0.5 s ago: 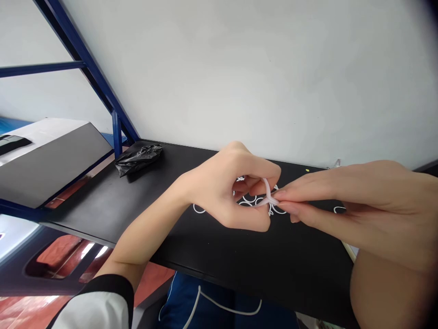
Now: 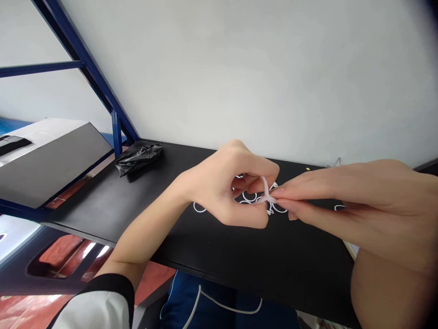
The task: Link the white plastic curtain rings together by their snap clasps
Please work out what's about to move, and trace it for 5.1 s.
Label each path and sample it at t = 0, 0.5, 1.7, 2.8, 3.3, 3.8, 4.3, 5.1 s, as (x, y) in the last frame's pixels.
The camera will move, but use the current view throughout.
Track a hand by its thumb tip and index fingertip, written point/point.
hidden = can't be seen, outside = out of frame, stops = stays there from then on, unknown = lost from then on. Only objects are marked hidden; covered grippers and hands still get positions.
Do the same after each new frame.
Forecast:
white plastic curtain ring: (251, 189) (250, 188) (176, 180) hidden hidden hidden hidden hidden
white plastic curtain ring: (200, 206) (200, 206) (200, 206) (280, 162) (278, 167) (263, 175) stops
left hand: (253, 200)/(248, 201) (253, 200)/(252, 198) (185, 178)/(171, 176) (276, 186)/(259, 191) (284, 195)/(278, 152) (269, 178)/(266, 168) (272, 177)/(274, 163) (277, 184)/(273, 164)
right hand: (282, 200)/(274, 207) (279, 195)/(273, 201) (265, 174)/(260, 176) (298, 189)/(293, 164) (296, 180)/(299, 180) (287, 177)/(288, 181) (286, 179)/(286, 176) (288, 180)/(289, 180)

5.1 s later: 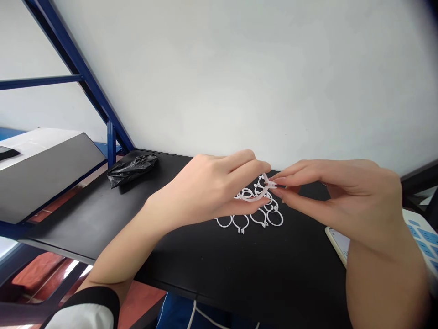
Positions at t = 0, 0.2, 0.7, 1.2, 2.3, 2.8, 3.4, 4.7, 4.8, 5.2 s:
white plastic curtain ring: (253, 186) (253, 187) (251, 192) (249, 195) stops
left hand: (267, 195)/(263, 176) (267, 195)/(263, 176) (270, 204)/(255, 184) (267, 204)/(258, 190) (264, 203)/(257, 194) (263, 202)/(256, 196) (262, 200)/(258, 195) (264, 203)/(261, 195) stops
right hand: (278, 191)/(278, 192) (278, 190)/(278, 191) (278, 193)/(276, 192) (276, 195)/(275, 196) (287, 192)/(278, 202) (284, 191)/(276, 200) (286, 192)/(278, 203) (281, 193)/(274, 200) stops

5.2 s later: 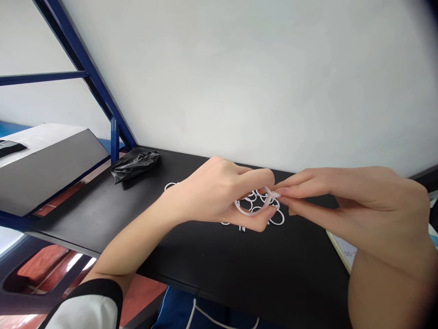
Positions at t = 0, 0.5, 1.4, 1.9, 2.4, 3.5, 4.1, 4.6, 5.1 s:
white plastic curtain ring: (253, 199) (253, 199) (253, 200) (253, 200) (241, 187) hidden hidden (163, 188) (163, 188)
white plastic curtain ring: hidden hidden hidden hidden hidden (193, 199) (193, 199) (193, 199) (202, 193)
left hand: (267, 206)/(264, 198) (266, 204)/(262, 198) (264, 205)/(263, 200) (263, 204)/(261, 199) (248, 190)/(243, 186) (200, 172)/(199, 166) (180, 184)/(172, 180) (191, 196)/(190, 194) (201, 199)/(204, 199)
right hand: (285, 193)/(278, 205) (286, 194)/(281, 207) (284, 192)/(278, 201) (284, 192)/(277, 200) (272, 206)/(262, 196) (269, 216)/(256, 192) (266, 219)/(253, 192) (262, 208)/(253, 183) (244, 224)/(237, 209)

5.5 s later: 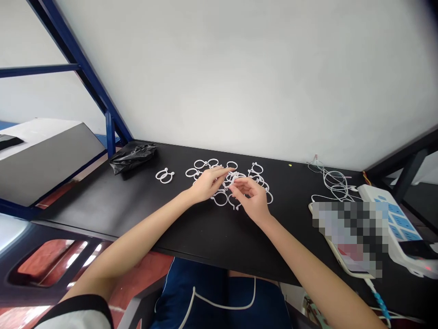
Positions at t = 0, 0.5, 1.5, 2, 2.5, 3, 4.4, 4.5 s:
white plastic curtain ring: (231, 178) (231, 191) (234, 199) (236, 198) stops
left hand: (227, 174)/(235, 170) (225, 186)/(238, 177) (234, 213)/(242, 187) (235, 211)/(243, 186) (235, 208)/(245, 186) stops
right hand: (231, 187)/(233, 182) (235, 196)/(240, 185) (242, 202)/(243, 197) (243, 201)/(241, 193) stops

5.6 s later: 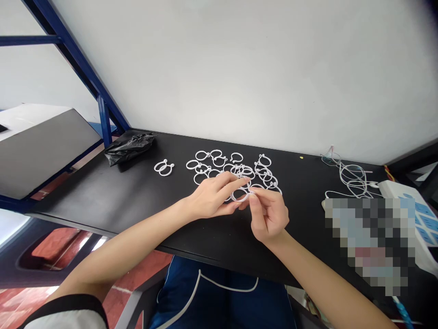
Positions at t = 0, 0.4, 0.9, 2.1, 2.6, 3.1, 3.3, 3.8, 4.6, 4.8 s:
white plastic curtain ring: (240, 192) (240, 192) (240, 192) (240, 191) (240, 191) (240, 191) (240, 190) (235, 188) (228, 185) (226, 185)
left hand: (241, 205)/(250, 180) (241, 205)/(250, 180) (240, 204)/(250, 180) (239, 204)/(250, 179) (238, 205)/(252, 178) (239, 205)/(250, 178) (242, 208)/(247, 176) (235, 206)/(244, 175) (243, 194)/(239, 186) (242, 192)/(235, 187)
right hand: (251, 199)/(249, 190) (251, 198)/(250, 191) (250, 198)/(249, 191) (250, 198)/(250, 192) (249, 198)/(251, 193) (248, 198)/(250, 192) (250, 198)/(250, 191) (247, 198)/(246, 194) (242, 196)/(241, 194) (237, 195)/(236, 196)

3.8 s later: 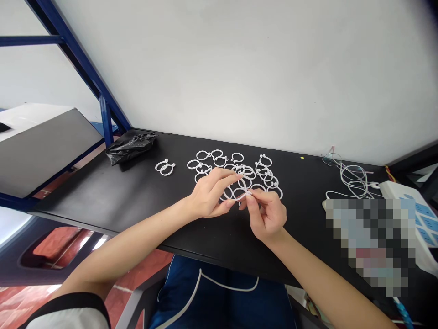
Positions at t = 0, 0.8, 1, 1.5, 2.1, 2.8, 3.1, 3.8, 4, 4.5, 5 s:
white plastic curtain ring: (235, 188) (229, 185) (227, 185) (227, 186) (225, 187) (225, 188) (224, 188) (225, 189) (226, 190) (229, 191) (218, 167)
left hand: (235, 205)/(245, 175) (244, 194)/(239, 186) (243, 192)/(236, 187) (242, 189)/(235, 190) (239, 189)/(230, 193) (236, 192)/(229, 194) (237, 191)/(230, 194) (237, 193)/(230, 196) (238, 193)/(229, 195) (243, 192)/(242, 193) (226, 168)/(217, 164)
right hand: (247, 198)/(246, 194) (243, 196)/(242, 193) (238, 195)/(236, 196) (240, 191)/(240, 195) (239, 193)/(244, 207) (239, 195)/(243, 208) (239, 196)/(244, 210) (239, 197)/(242, 210) (239, 195)/(241, 209) (249, 192)/(242, 203) (251, 189)/(243, 186)

